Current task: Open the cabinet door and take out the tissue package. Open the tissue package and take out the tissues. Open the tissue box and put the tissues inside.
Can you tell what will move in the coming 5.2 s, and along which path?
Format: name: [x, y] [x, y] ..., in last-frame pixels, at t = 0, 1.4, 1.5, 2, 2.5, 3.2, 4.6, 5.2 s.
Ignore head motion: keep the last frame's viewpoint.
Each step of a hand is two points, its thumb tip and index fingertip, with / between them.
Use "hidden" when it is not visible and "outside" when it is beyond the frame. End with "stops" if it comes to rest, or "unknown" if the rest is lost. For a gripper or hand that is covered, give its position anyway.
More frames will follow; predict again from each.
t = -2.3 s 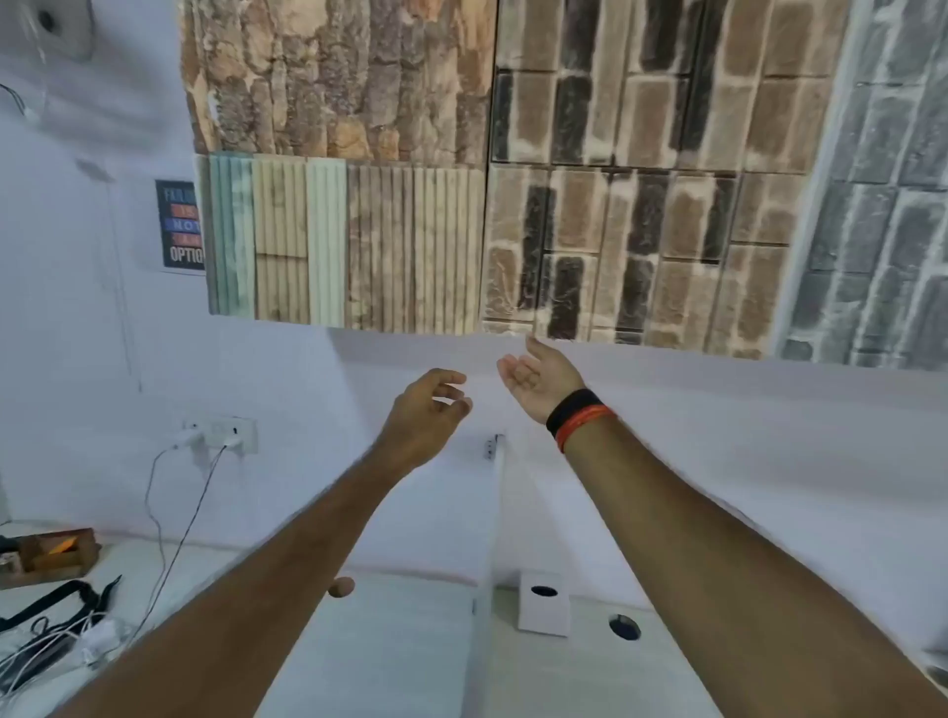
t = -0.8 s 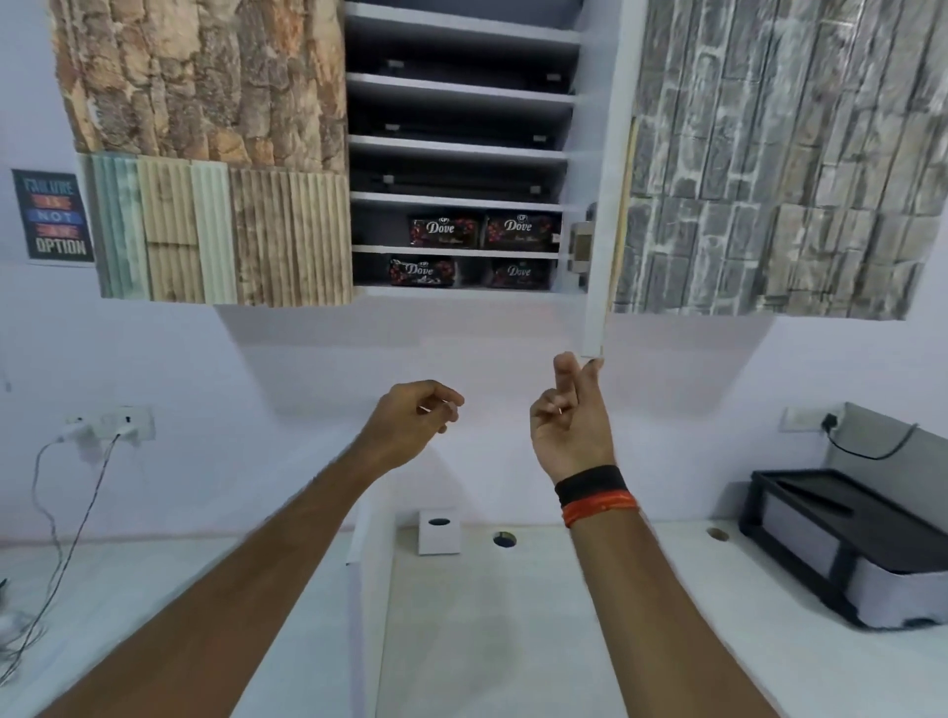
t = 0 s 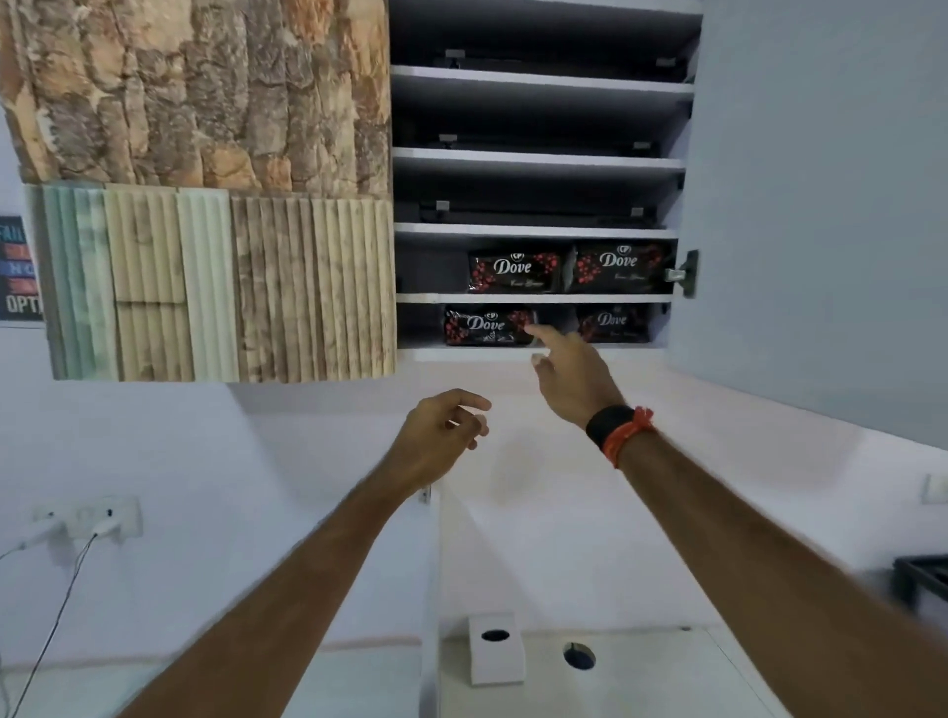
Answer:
Dove plastic tissue package: [489, 324] [506, 365] [501, 391] [526, 514] [581, 581] [622, 660] outside outside
stack of white tissues: hidden [510, 345] [505, 373] [532, 494] [582, 572] [625, 653] outside outside
left hand: [475, 419]/[488, 411] [497, 406]/[504, 405] [502, 411]/[513, 410] [522, 526]/[516, 514] [571, 596]/[559, 590] [595, 663]/[588, 659] outside outside
right hand: [540, 354]/[529, 326] [520, 415]/[523, 412] [513, 443]/[516, 438] [601, 451]/[583, 445] [632, 534]/[615, 540] [634, 654]/[628, 653] outside [481, 668]/[504, 635]

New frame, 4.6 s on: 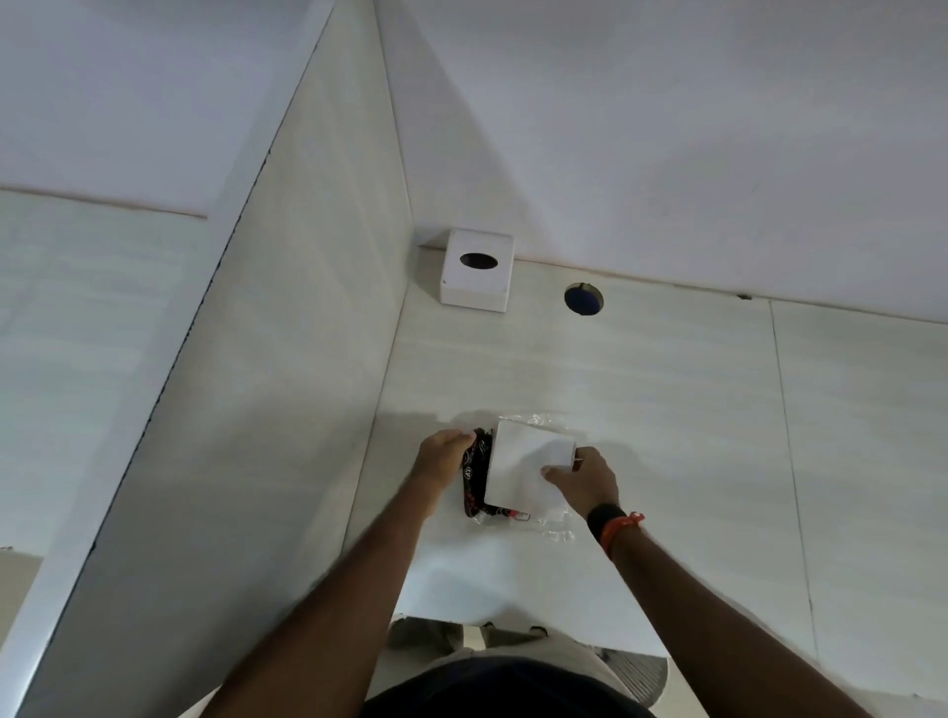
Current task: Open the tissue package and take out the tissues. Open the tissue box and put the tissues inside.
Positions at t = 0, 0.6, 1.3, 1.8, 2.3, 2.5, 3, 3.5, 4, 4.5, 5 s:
white tissue box: [477, 269] [477, 269] [472, 303] [478, 345] [482, 357] [484, 360] [521, 345] [538, 350] [545, 340] stops
gray tissue box lid: hidden hidden hidden hidden [454, 355] [447, 358] [445, 351] [442, 373] [459, 388] stops
left hand: [472, 437]/[475, 443] [438, 395]/[444, 384] [440, 346]/[441, 350] [462, 342]/[470, 332] [461, 349]/[466, 334] [442, 351]/[456, 346] [424, 342]/[456, 346] [420, 362]/[452, 371] [436, 395]/[438, 396] [509, 473]/[488, 462] [521, 477]/[502, 459]
right hand: [541, 469]/[563, 463] [441, 302]/[486, 269] [471, 302]/[492, 308] [497, 369]/[494, 376] [488, 354]/[519, 346] [495, 354]/[514, 344] [549, 345]/[556, 349] [572, 362]/[568, 374] [576, 383]/[587, 385] [548, 466]/[561, 464] [543, 482]/[552, 478]

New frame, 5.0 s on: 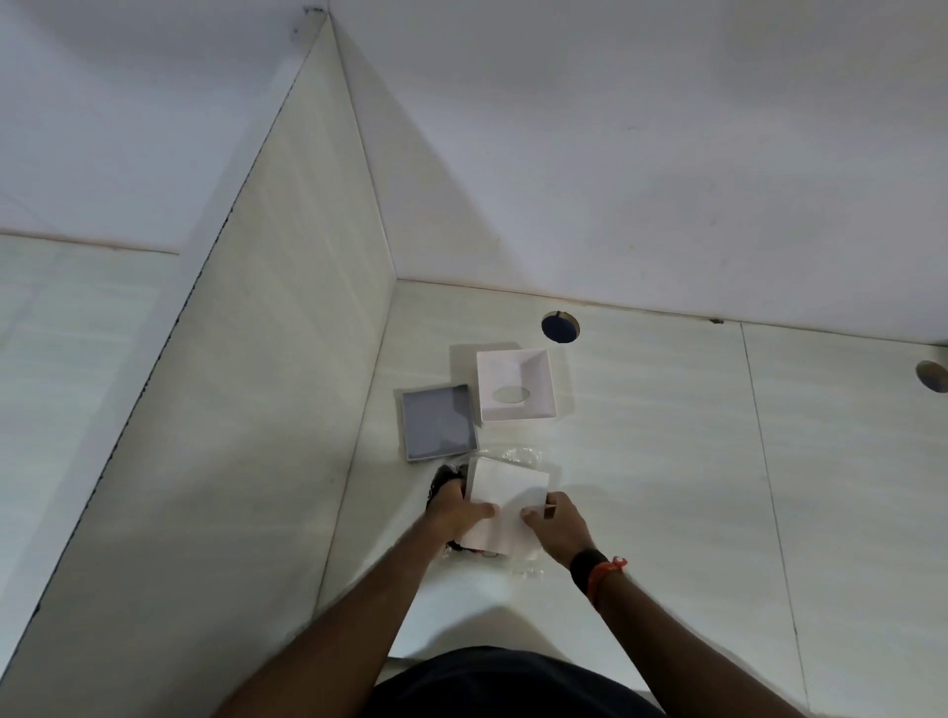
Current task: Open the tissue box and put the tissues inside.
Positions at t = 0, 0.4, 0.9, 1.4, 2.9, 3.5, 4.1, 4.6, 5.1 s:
stack of white tissues: [505, 505] [523, 474] [522, 398] [524, 376] [513, 379] [514, 393] stops
left hand: [500, 507]/[482, 489] [514, 475]/[498, 435] [524, 387]/[507, 378] [491, 379]/[494, 378] [479, 382]/[474, 375] [482, 399]/[474, 377] [477, 410]/[488, 377] [485, 423]/[485, 378] [476, 426]/[485, 382]
right hand: [523, 511]/[533, 506] [539, 477]/[538, 461] [539, 388]/[527, 385] [551, 374]/[552, 369] [541, 381]/[538, 374] [552, 382]/[548, 393] [538, 411]/[528, 369] [536, 424]/[529, 372] [536, 419]/[529, 377]

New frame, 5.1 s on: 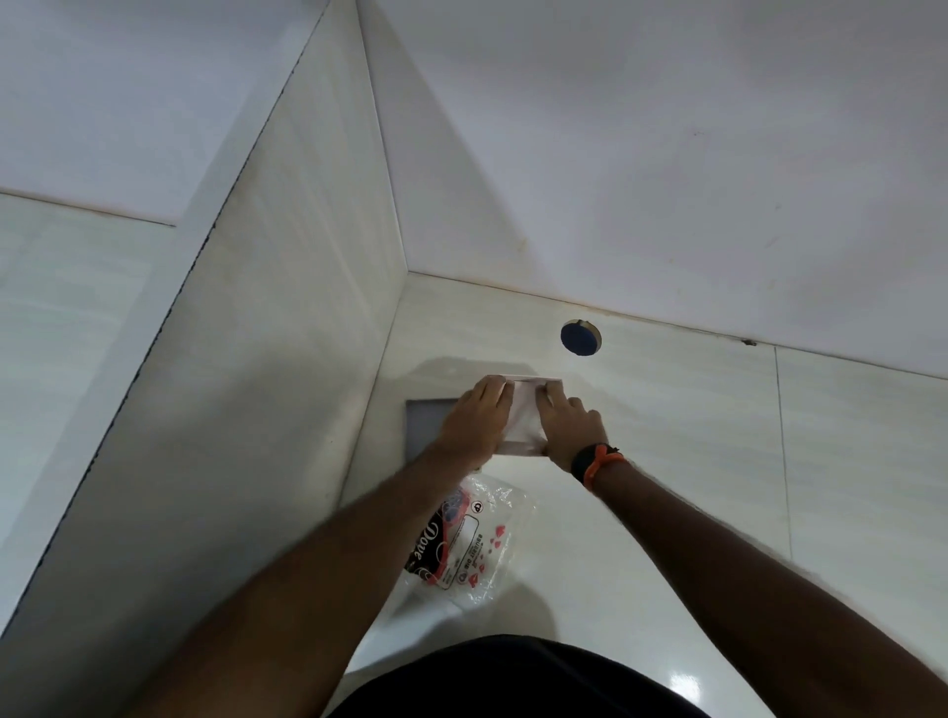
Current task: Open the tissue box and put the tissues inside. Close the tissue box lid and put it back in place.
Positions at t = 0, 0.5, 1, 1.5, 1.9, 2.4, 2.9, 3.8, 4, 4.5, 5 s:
Dove plastic tissue package: [465, 540] [465, 540] [465, 540] [465, 540] [465, 540] [465, 540] [465, 540] [465, 540] [465, 540] [465, 540] [422, 602]
white tissue box: [523, 416] [523, 416] [523, 416] [523, 416] [523, 416] hidden hidden [492, 395] [496, 380] [491, 310] [500, 312]
gray tissue box lid: [428, 425] [441, 433] [410, 384] [515, 413] [531, 411] [523, 414] [526, 416] hidden hidden hidden hidden
left hand: [483, 443]/[496, 396] [459, 478]/[458, 463] [401, 409]/[402, 398] [467, 404]/[476, 390] [486, 410]/[497, 412] [479, 411]/[481, 410] [485, 424]/[485, 409] [476, 399]/[470, 392] [471, 388]/[452, 381] [435, 441]/[420, 425] [421, 532]/[399, 500]
right hand: [549, 440]/[544, 393] [530, 452]/[526, 445] [517, 446]/[513, 440] [554, 403]/[555, 404] [570, 402]/[569, 405] [560, 408]/[560, 411] [541, 419]/[547, 426] [514, 420]/[513, 421] [508, 398]/[505, 401] [495, 319]/[514, 326] [495, 372]/[524, 363]

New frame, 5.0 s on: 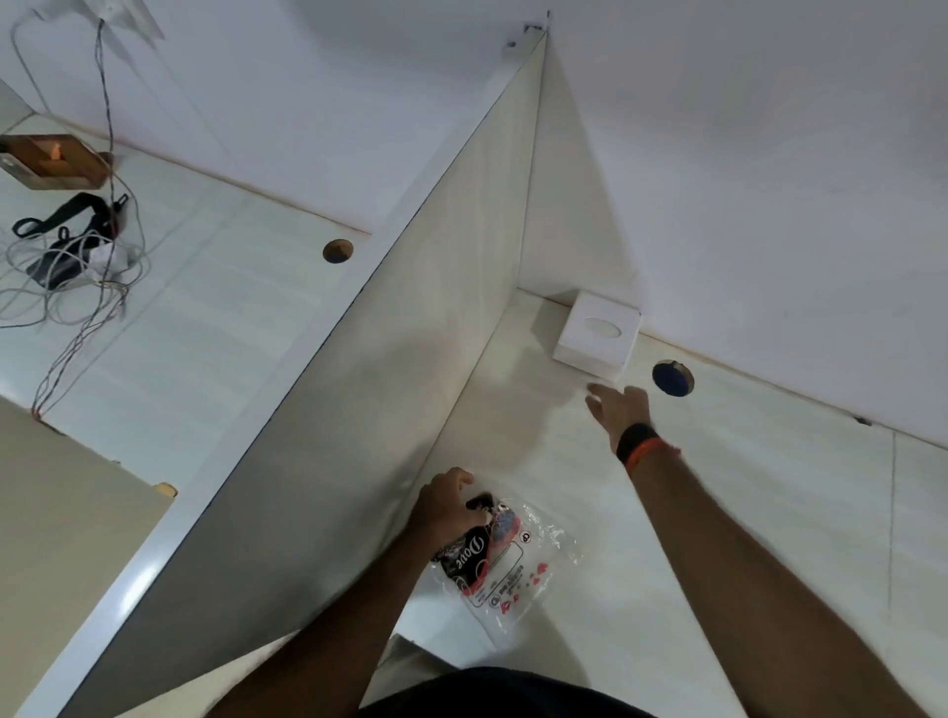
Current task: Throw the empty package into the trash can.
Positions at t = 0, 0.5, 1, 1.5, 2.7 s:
Dove plastic tissue package: [496, 555] [515, 565] [452, 637] outside outside
left hand: [489, 516]/[473, 484] [482, 521]/[492, 496] [505, 559]/[481, 535] [508, 700]/[504, 688] outside
right hand: [586, 387]/[612, 388] [483, 598]/[539, 495] [505, 577]/[498, 532] [477, 714]/[478, 678] outside

